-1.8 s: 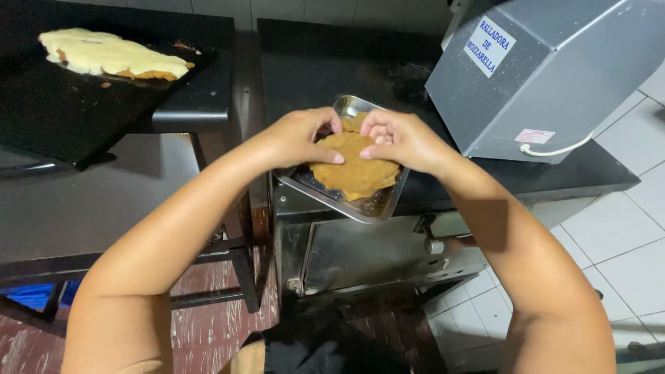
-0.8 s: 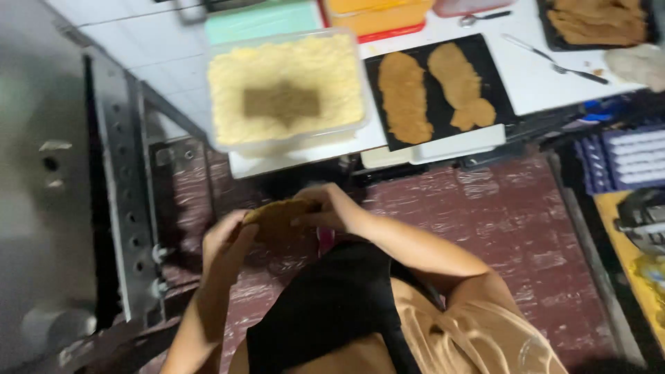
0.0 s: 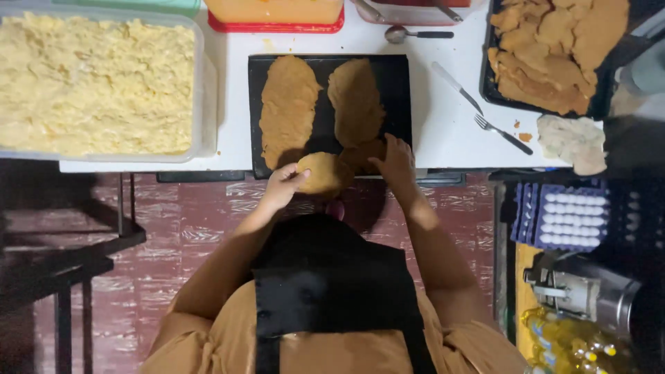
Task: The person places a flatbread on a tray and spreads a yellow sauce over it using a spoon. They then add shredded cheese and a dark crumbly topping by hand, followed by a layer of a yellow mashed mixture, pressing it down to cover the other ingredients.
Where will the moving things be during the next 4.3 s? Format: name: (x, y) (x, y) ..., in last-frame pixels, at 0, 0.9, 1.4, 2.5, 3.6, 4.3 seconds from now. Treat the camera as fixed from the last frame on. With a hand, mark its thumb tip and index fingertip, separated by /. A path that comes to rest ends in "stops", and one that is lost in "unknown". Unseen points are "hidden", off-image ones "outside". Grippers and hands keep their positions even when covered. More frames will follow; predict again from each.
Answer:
medium breaded cutlet piece: (323, 175) (358, 165) (356, 168) (354, 160) (362, 151) (362, 151)
small breaded cutlet piece: (363, 157) (546, 63) (539, 65) stops
left hand: (306, 173)/(305, 174) (348, 159)/(339, 160) (344, 163)/(339, 167) (332, 152)/(325, 152) (355, 155)/(356, 132) (350, 157)/(354, 131)
right hand: (370, 156)/(388, 135) (556, 64)/(570, 63) (373, 149)/(360, 122) (366, 139)/(360, 129) (377, 137)/(384, 121) (362, 137)/(359, 119)

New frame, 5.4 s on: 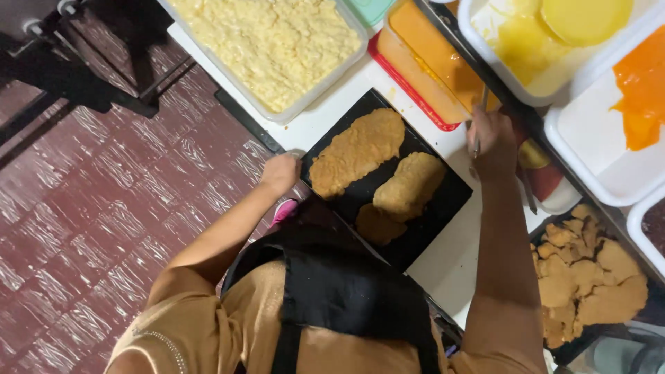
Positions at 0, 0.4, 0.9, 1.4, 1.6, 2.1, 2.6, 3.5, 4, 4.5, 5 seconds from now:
metal ladle for yellow sauce: (483, 102) (489, 103) (492, 118) (447, 218) (435, 229) (448, 237) (459, 207) (431, 253) (420, 256) (436, 267) (437, 263)
left hand: (300, 164)/(293, 168) (308, 158)/(304, 157) (302, 159)/(298, 161) (369, 216)/(380, 200) (371, 220)/(377, 200) (376, 235)/(382, 209) (379, 236)/(381, 209) (377, 238)/(374, 214) (369, 237)/(362, 228) (345, 239)/(344, 229) (365, 238)/(361, 233)
right hand: (476, 119)/(473, 105) (502, 111)/(502, 114) (523, 143)/(514, 131) (470, 251)/(467, 236) (439, 259)/(441, 245) (457, 278)/(454, 260) (451, 239)/(452, 227) (438, 296)/(435, 280) (421, 298)/(419, 283) (426, 310)/(423, 297) (435, 317)/(436, 304)

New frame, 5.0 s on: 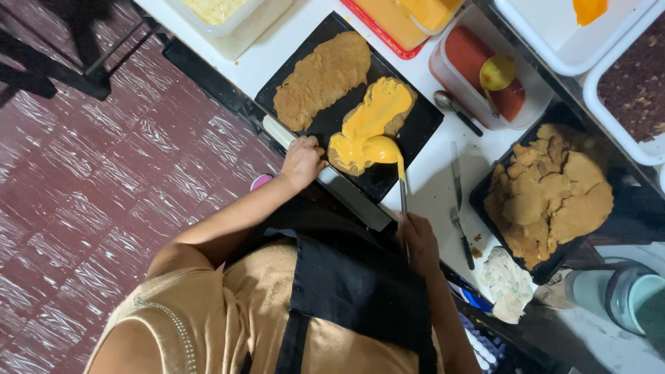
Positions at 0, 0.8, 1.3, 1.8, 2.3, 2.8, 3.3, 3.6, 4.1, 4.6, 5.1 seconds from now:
metal ladle for yellow sauce: (401, 182) (398, 179) (374, 158) outside (449, 9) (429, 61) (419, 85) (431, 95) (427, 80) (401, 70) (373, 135)
left hand: (326, 164)/(321, 159) (327, 167)/(321, 159) (323, 168)/(320, 157) (267, 118)/(267, 103) (247, 102)/(247, 91) (295, 113)/(297, 101) (338, 121)/(338, 113) (339, 120)/(338, 113) (332, 123)/(331, 115) (303, 122)/(304, 112) (300, 124)/(301, 113)
right hand: (402, 232)/(400, 216) (406, 218)/(397, 213) (400, 201)/(395, 190) (469, 35)/(464, 36) (476, 34)/(468, 36) (460, 109)/(453, 103) (416, 132)/(412, 122) (424, 146)/(421, 139) (418, 135)/(415, 125) (401, 124)/(397, 113) (377, 199)/(374, 179)

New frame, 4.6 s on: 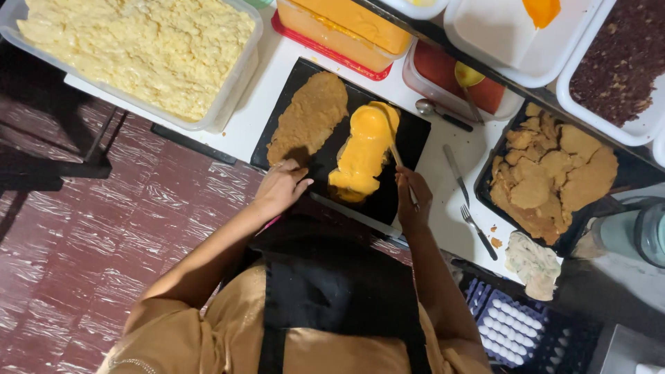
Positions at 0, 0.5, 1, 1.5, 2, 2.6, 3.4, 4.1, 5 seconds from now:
metal ladle for yellow sauce: (395, 152) (382, 206) (423, 152) (400, 186) (387, 207) (409, 148) (418, 56) (394, 56) (394, 56)
left hand: (310, 183)/(308, 172) (309, 187)/(306, 175) (305, 198)/(302, 187) (303, 215)/(298, 207) (310, 225)/(305, 218) (303, 228)/(296, 220) (132, 127)/(133, 101) (27, 14)/outside (69, 3)/outside
right hand: (404, 176)/(397, 166) (400, 250)/(392, 232) (427, 184)/(422, 176) (422, 220)/(412, 213) (408, 240)/(395, 231) (424, 180)/(418, 170) (412, 53)/(411, 41) outside (106, 22)/outside

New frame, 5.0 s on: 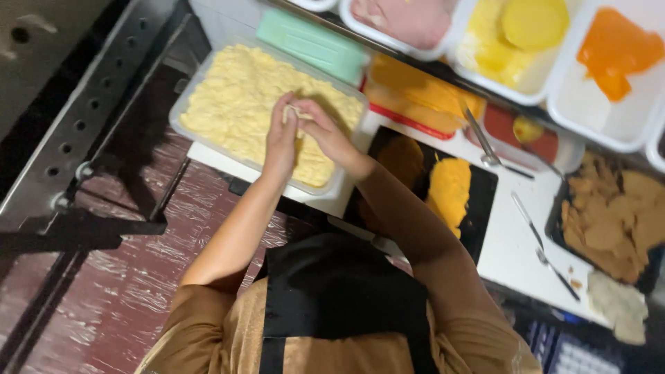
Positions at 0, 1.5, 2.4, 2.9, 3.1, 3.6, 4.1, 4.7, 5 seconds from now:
handful of shredded cheese: (295, 112) (453, 178) (454, 185) stops
handful of shredded cheese: hidden hidden hidden hidden hidden hidden (304, 131) (449, 196) (453, 211)
left hand: (288, 111)/(288, 92) (467, 179)/(462, 171) (467, 187)/(464, 181) (457, 180)/(459, 168) (455, 181)/(453, 172) (283, 147)/(276, 130) (293, 141)/(285, 121) (449, 201)/(447, 195) (446, 221)/(445, 215)
right hand: (295, 119)/(290, 102) (475, 182)/(472, 172) (474, 190)/(474, 183) (474, 186)/(478, 178) (456, 178)/(457, 172) (290, 160)/(293, 135) (312, 122)/(308, 114) (451, 197)/(454, 189) (457, 208)/(466, 201)

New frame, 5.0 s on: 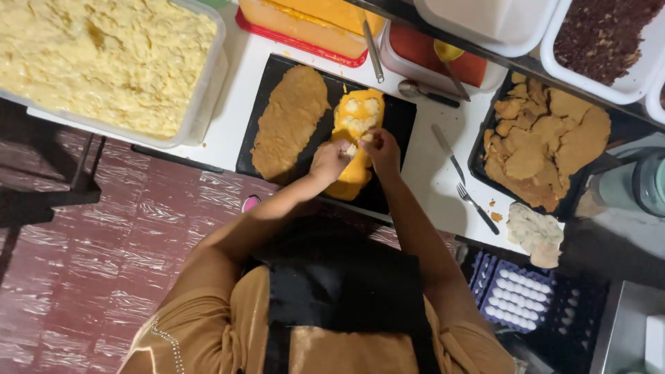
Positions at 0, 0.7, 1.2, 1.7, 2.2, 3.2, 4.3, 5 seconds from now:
handful of shredded cheese: (357, 145) (341, 149) hidden hidden hidden (351, 167) stops
handful of shredded cheese: hidden hidden hidden (21, 70) (220, 69) (337, 183) (346, 184) (341, 188)
left hand: (351, 158)/(351, 151) (334, 146)/(332, 147) (25, 107)/(18, 95) outside (205, 71)/(209, 55) (340, 192)/(331, 183) (347, 185)/(344, 177) (337, 188)/(340, 181)
right hand: (360, 142)/(372, 133) (353, 149)/(347, 143) (75, 79)/(52, 42) (66, 76)/(52, 54) (222, 74)/(224, 53) (357, 169)/(359, 158) (347, 190)/(347, 177) (350, 198)/(349, 191)

